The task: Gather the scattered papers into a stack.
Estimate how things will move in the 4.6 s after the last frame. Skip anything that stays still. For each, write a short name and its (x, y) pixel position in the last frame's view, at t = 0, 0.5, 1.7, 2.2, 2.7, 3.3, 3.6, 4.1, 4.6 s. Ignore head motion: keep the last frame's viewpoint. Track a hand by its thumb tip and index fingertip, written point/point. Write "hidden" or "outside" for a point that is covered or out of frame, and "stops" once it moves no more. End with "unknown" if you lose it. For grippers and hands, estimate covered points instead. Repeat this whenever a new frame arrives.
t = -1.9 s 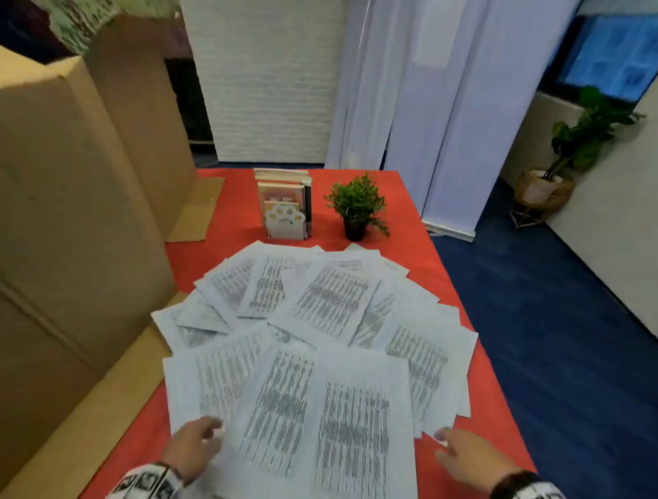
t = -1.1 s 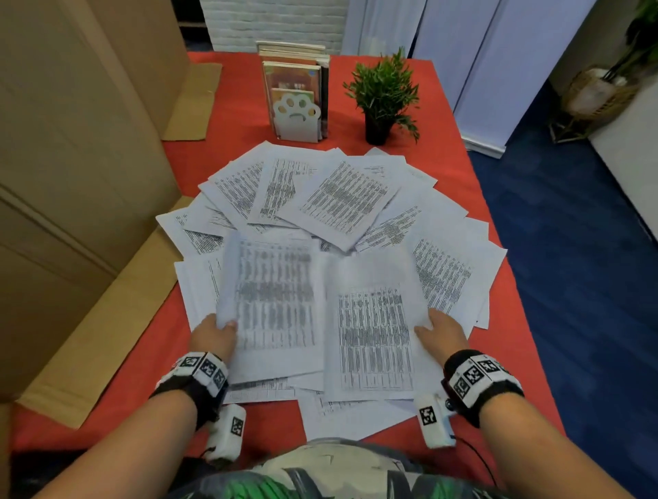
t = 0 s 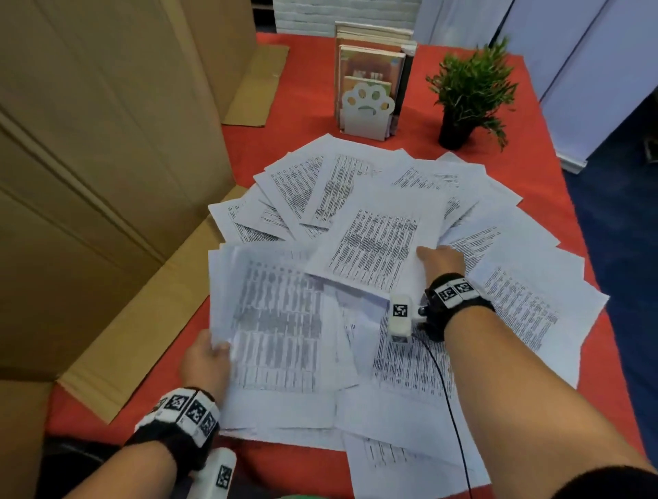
stack of printed papers: (278, 331) (265, 295) (330, 303) (322, 309) (329, 317) (359, 332) (364, 333) (343, 335) (342, 339)
left hand: (223, 342)/(227, 336) (212, 305)/(212, 319) (283, 326)/(283, 309) (276, 322)/(273, 305) (277, 290)/(263, 277) (284, 325)/(249, 277) (291, 325)/(283, 312) (271, 326)/(267, 319) (309, 318)/(281, 295)
right hand: (421, 251)/(422, 260) (488, 344)/(484, 342) (441, 345)/(457, 311) (475, 331)/(478, 294) (413, 341)/(380, 306) (442, 336)/(447, 319) (446, 331)/(451, 350) (404, 322)/(399, 303) (398, 348)/(393, 311)

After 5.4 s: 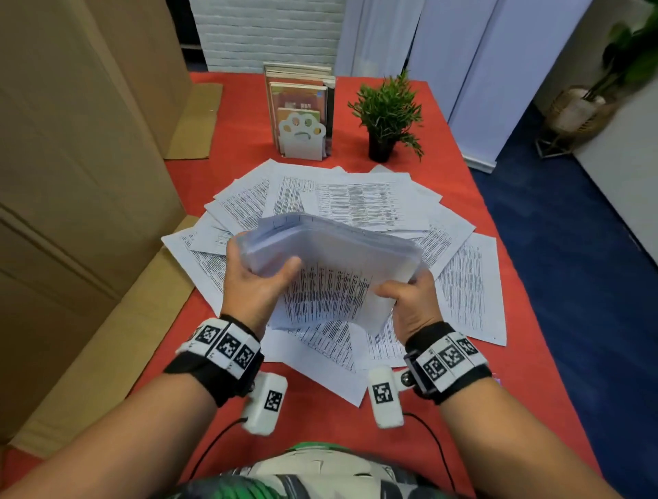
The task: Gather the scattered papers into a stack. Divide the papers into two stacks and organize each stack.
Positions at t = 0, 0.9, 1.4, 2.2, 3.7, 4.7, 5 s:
stack of printed papers: (329, 273) (329, 272) (330, 279) (289, 290) (263, 311) (460, 281) (469, 283)
stack of printed papers: hidden hidden hidden (405, 256) (337, 262) (336, 269) (325, 279)
left hand: (303, 261)/(267, 232) (290, 291)/(269, 244) (263, 217)/(265, 209) (257, 307)/(254, 303) (236, 332)/(232, 329) (305, 295)/(297, 286) (293, 314)/(289, 302)
right hand: (376, 294)/(379, 250) (381, 290)/(386, 246) (374, 286)/(370, 260) (465, 288)/(481, 274) (362, 298)/(359, 279) (509, 280)/(506, 261) (373, 279)/(358, 269)

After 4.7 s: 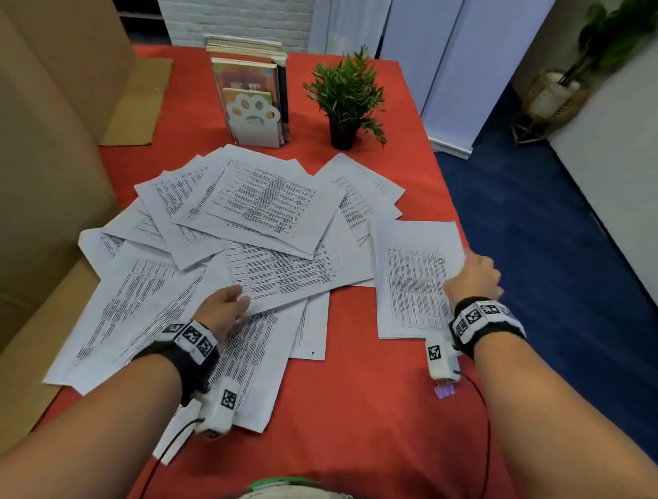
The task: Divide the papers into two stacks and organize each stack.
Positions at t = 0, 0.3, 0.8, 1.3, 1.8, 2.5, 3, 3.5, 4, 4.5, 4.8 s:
stack of printed papers: (286, 270) (271, 281) (224, 335) (212, 314) (232, 331) (262, 328) (258, 314) (288, 307) (282, 314) (314, 326) (242, 323)
left hand: (248, 300)/(241, 289) (233, 322)/(231, 308) (143, 361)/(143, 342) (130, 324)/(111, 324) (184, 331)/(167, 305) (191, 339)/(187, 335) (180, 344)/(184, 340) (141, 333)/(133, 331) (113, 338)/(104, 348) (68, 375)/(56, 360) (145, 339)/(150, 334)
right hand: (463, 280)/(462, 259) (321, 281)/(306, 271) (294, 282)/(286, 258) (254, 328)/(233, 322) (286, 307)/(298, 268) (306, 318)/(309, 305) (301, 314)/(306, 296) (324, 302)/(325, 298) (318, 310)/(330, 291) (346, 315)/(352, 306) (290, 320)/(289, 309)

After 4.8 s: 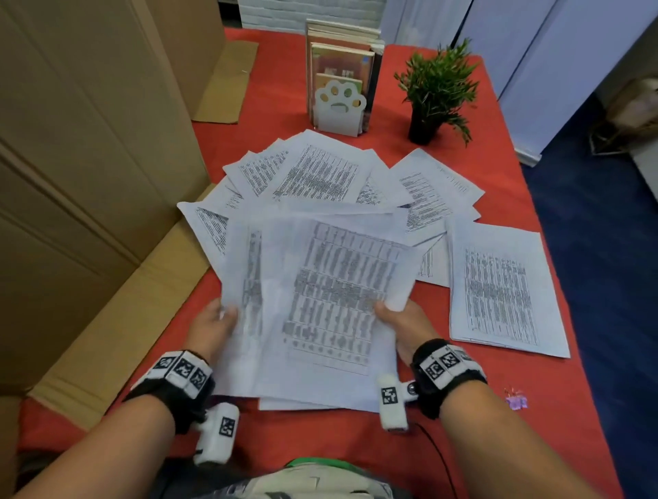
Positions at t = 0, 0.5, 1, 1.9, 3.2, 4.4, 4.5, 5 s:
stack of printed papers: (324, 303) (270, 254) (264, 261) (270, 281) (348, 302) (347, 245) (352, 220) (360, 283)
left hand: (238, 304)/(240, 301) (237, 266)/(229, 264) (226, 274)/(218, 275) (221, 294)/(220, 284) (263, 290)/(278, 300) (301, 255)/(301, 241) (313, 247)/(306, 228) (337, 286)/(304, 247)
right hand: (372, 307)/(370, 297) (401, 278)/(399, 232) (398, 237)/(389, 237) (389, 312)/(389, 309) (424, 284)/(422, 274) (407, 266)/(417, 245) (410, 259)/(430, 230) (417, 296)/(427, 262)

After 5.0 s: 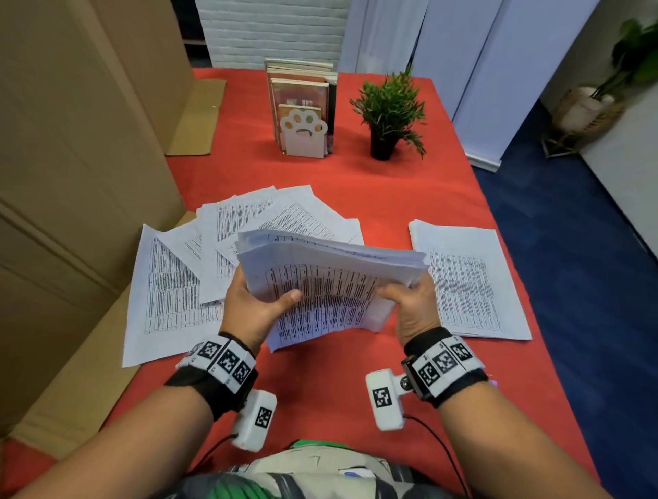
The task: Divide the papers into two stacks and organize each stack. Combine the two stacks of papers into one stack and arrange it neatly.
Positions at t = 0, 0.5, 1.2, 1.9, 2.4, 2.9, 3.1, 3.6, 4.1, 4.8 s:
stack of printed papers: (329, 288) (326, 292) (313, 257) (471, 264) (460, 278) (466, 279) stops
stack of printed papers: (226, 252) (226, 252) (226, 252) (226, 252) (226, 252) (266, 251) (257, 238) (235, 223) (263, 240) (267, 254)
left hand: (304, 290)/(273, 259) (264, 223)/(260, 220) (277, 267)/(271, 254) (314, 303)/(296, 286) (297, 312)/(276, 305) (185, 321)/(145, 330) (166, 323)/(129, 321) (175, 310)/(181, 283) (225, 334)/(207, 295) (255, 313)/(253, 297)
right hand: (377, 293)/(381, 261) (372, 291)/(373, 263) (370, 267)/(368, 262) (540, 301)/(541, 303) (515, 311)/(523, 298) (374, 291)/(369, 273) (367, 278)/(375, 255) (359, 281)/(340, 255) (382, 288)/(373, 260) (364, 287)/(367, 265)

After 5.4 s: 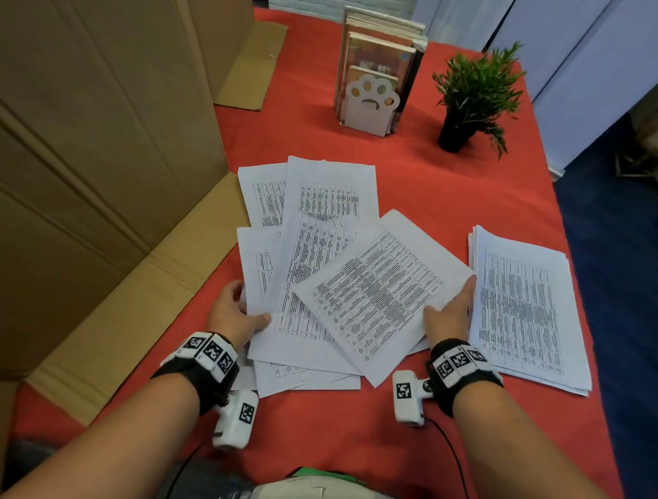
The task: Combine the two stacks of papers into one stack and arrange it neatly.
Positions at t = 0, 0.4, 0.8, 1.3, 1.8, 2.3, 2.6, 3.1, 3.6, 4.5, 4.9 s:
stack of printed papers: (344, 298) (335, 315) (343, 324) (337, 334) (316, 330) (320, 344) (333, 304) (362, 318) (361, 296) (354, 311) (379, 211)
left hand: (270, 318)/(243, 283) (272, 318)/(254, 280) (260, 303)/(254, 290) (291, 293)/(276, 289) (267, 296)/(258, 295) (281, 310)/(255, 273) (285, 277)/(279, 259) (290, 251)/(265, 230) (284, 332)/(277, 295) (313, 310)/(314, 299) (327, 258)/(323, 234)
right hand: (436, 308)/(478, 276) (408, 296)/(408, 296) (409, 302)/(415, 284) (389, 296)/(386, 288) (402, 311)/(413, 276) (385, 296)/(398, 269) (374, 294)/(404, 265) (411, 321)/(411, 304) (416, 302)/(424, 285) (402, 319)/(406, 298) (441, 254)/(450, 244)

